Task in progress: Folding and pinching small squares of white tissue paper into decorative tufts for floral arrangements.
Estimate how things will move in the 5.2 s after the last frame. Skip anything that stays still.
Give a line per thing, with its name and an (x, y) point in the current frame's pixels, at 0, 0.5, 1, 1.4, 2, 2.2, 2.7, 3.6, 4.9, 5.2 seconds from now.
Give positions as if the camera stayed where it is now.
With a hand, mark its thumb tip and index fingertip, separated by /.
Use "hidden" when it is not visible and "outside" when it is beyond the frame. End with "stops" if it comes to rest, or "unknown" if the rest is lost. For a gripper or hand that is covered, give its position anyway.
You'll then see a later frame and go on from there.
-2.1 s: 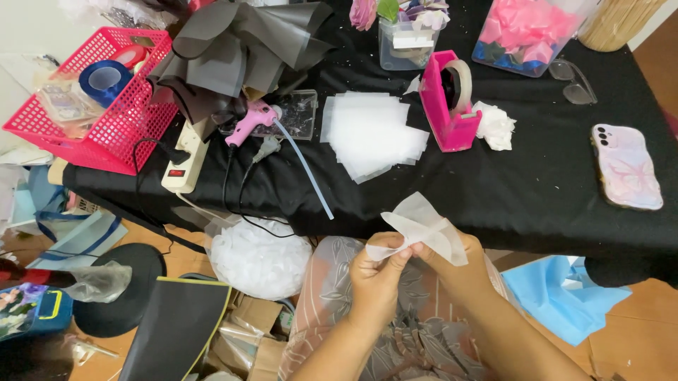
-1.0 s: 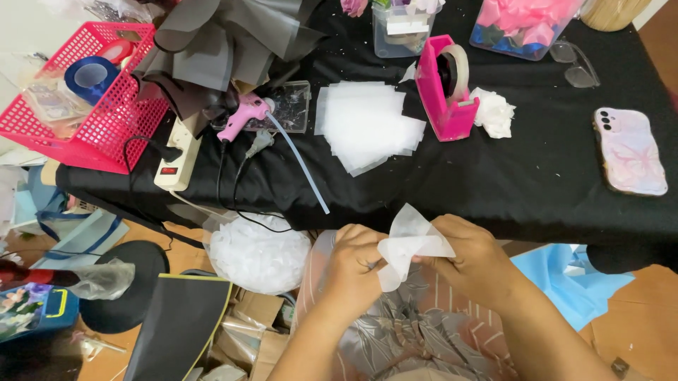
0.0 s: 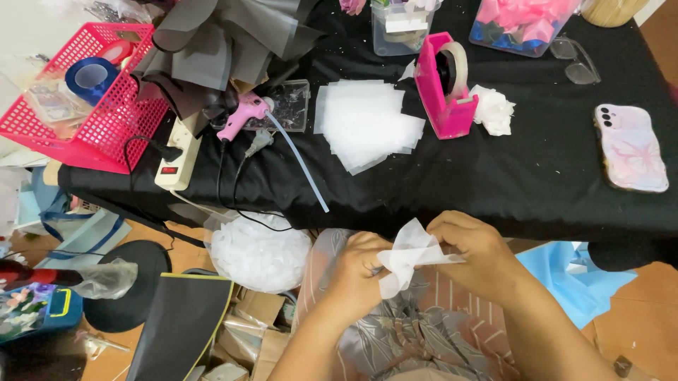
white tissue paper tuft: (410, 254) (414, 252) (412, 258) (409, 251) (368, 224) (372, 227) (388, 241) (382, 225) (389, 236) (369, 228)
left hand: (406, 272)/(409, 268) (404, 262)/(409, 262) (395, 254)/(402, 260) (397, 261)/(403, 259) (392, 240)/(387, 227) (400, 237)/(393, 228) (414, 249)/(399, 227) (407, 240)/(393, 223) (412, 253)/(402, 227) (394, 241)/(385, 225)
right hand: (425, 253)/(424, 250) (422, 285)/(422, 223) (412, 259)/(415, 261) (446, 229)/(446, 229) (412, 248)/(419, 243) (410, 242)/(412, 242) (421, 246)/(416, 252) (419, 240)/(419, 242) (413, 254)/(420, 263) (457, 159)/(458, 152)

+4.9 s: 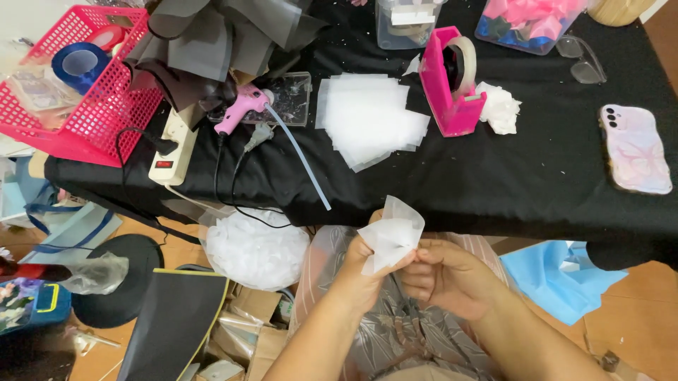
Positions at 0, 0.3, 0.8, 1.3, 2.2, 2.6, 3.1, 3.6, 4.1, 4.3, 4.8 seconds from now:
white tissue paper tuft: (391, 235) (369, 226) (372, 222) (365, 222) (366, 222) (365, 222) (362, 219) (383, 223) (386, 230) (392, 225) (395, 227)
left hand: (414, 253)/(404, 226) (395, 240)/(385, 223) (396, 236)/(384, 213) (389, 236)/(380, 217) (391, 237)/(381, 220) (389, 236)/(379, 219) (387, 231)/(384, 222) (402, 245)/(384, 230) (408, 251)/(405, 237) (408, 245)/(410, 235) (413, 252)/(405, 233)
right hand: (415, 254)/(422, 263) (460, 157)/(460, 150) (472, 86)/(477, 103) (488, 86)/(479, 94) (480, 107)/(484, 112) (473, 102)/(476, 112) (461, 109)/(457, 116) (425, 259)/(432, 266) (411, 255)/(408, 260) (414, 252)/(415, 262) (430, 253)/(434, 245)

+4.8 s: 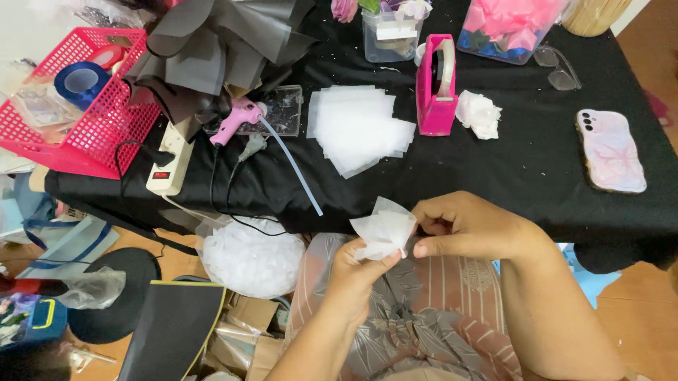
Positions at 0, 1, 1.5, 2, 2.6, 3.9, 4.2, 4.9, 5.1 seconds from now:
white tissue paper tuft: (382, 230) (390, 267) (404, 266) (406, 232) (407, 253) (393, 260) (378, 244) (384, 221) (395, 230)
left hand: (401, 253)/(394, 236) (404, 267)/(389, 286) (405, 270)/(379, 235) (394, 251)/(393, 250) (396, 260)/(396, 259) (395, 259)/(393, 239) (400, 259)/(393, 242) (389, 252)/(390, 240) (391, 256)/(386, 246)
right hand: (414, 252)/(419, 245) (416, 266)/(417, 263) (410, 272)/(415, 271) (410, 255)/(401, 255) (411, 253)/(412, 261) (405, 254)/(399, 251) (398, 254)/(397, 252) (392, 239)/(395, 238) (399, 241)/(400, 226)

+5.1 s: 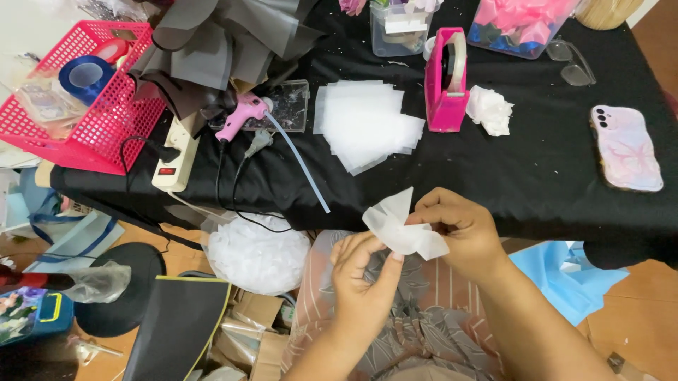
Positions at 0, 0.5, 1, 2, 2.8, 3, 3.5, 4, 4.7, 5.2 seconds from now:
white tissue paper tuft: (403, 228) (391, 217) (379, 236) hidden hidden hidden hidden hidden hidden hidden
white tissue paper square: hidden hidden hidden hidden (366, 124) (373, 115) (353, 239) (379, 250) (385, 246) (408, 241)
left hand: (399, 254)/(394, 244) (414, 268)/(402, 233) (399, 277)/(386, 276) (235, 272)/(206, 255) (262, 245)/(254, 225) (259, 242)/(260, 229) (293, 222)/(355, 200) (335, 233)/(372, 204) (361, 243)/(367, 203) (369, 257)/(393, 224)
right hand: (407, 239)/(408, 223) (401, 237)/(403, 192) (374, 274)/(381, 176) (282, 282)/(270, 263) (379, 129)/(371, 130) (378, 126)/(382, 135) (377, 258)/(366, 256) (411, 266)/(393, 265) (423, 277)/(413, 262) (425, 239)/(440, 206)

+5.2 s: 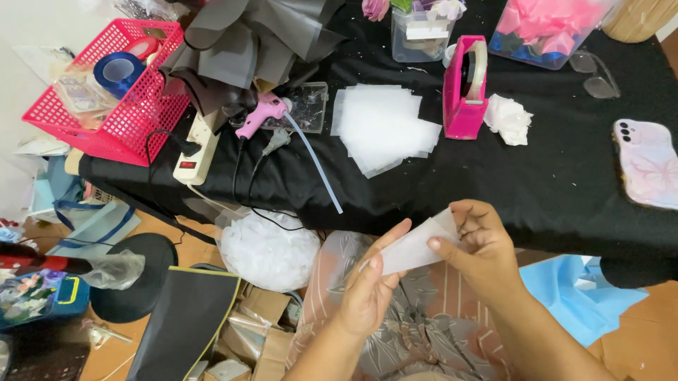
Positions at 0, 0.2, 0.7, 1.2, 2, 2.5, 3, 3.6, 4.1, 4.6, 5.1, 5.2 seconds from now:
white tissue paper square: (417, 243) (413, 238) (416, 232) (412, 233) (402, 236) (410, 241) (417, 240) (444, 252) (428, 260) (436, 269) (436, 290) (433, 289)
left hand: (377, 257)/(403, 226) (415, 264)/(403, 223) (401, 243)/(400, 232) (408, 251)/(406, 240) (398, 243)/(395, 226) (409, 248)/(404, 237) (414, 253)/(411, 242) (424, 258)/(427, 260) (416, 258)/(417, 257) (413, 267)/(412, 278) (407, 285)/(412, 298) (401, 286)/(414, 300)
right hand: (435, 243)/(451, 211) (436, 243)/(454, 202) (521, 244)/(461, 213) (424, 260)/(418, 235) (409, 256)/(408, 236) (421, 261)/(419, 250) (425, 255)/(427, 252) (430, 263)/(448, 274) (438, 264)/(425, 254) (431, 272)/(430, 269) (430, 288)/(444, 288) (440, 286)/(450, 277)

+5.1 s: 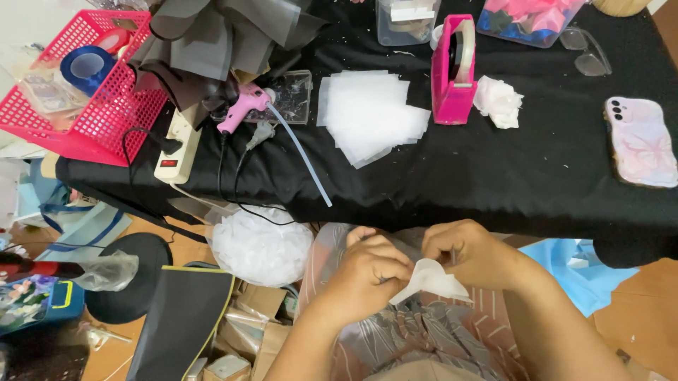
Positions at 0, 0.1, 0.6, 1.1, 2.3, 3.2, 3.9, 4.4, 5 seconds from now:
white tissue paper square: (430, 280) (427, 279) (404, 255) (388, 233) (406, 253) (411, 236) (410, 246) (408, 254) (367, 227)
left hand: (401, 277)/(406, 289) (395, 277)/(408, 291) (415, 258)/(394, 271) (408, 235)/(403, 247) (418, 271)/(408, 257) (418, 256)/(409, 249) (419, 267)/(415, 258) (420, 259)/(414, 248) (384, 231)/(375, 231)
right hand: (424, 278)/(438, 278) (434, 276)/(444, 267) (412, 263)/(446, 257) (407, 241)/(406, 238) (418, 271)/(399, 256) (420, 259)/(422, 270) (419, 261)/(413, 261) (418, 255)/(427, 266) (463, 77)/(469, 96)

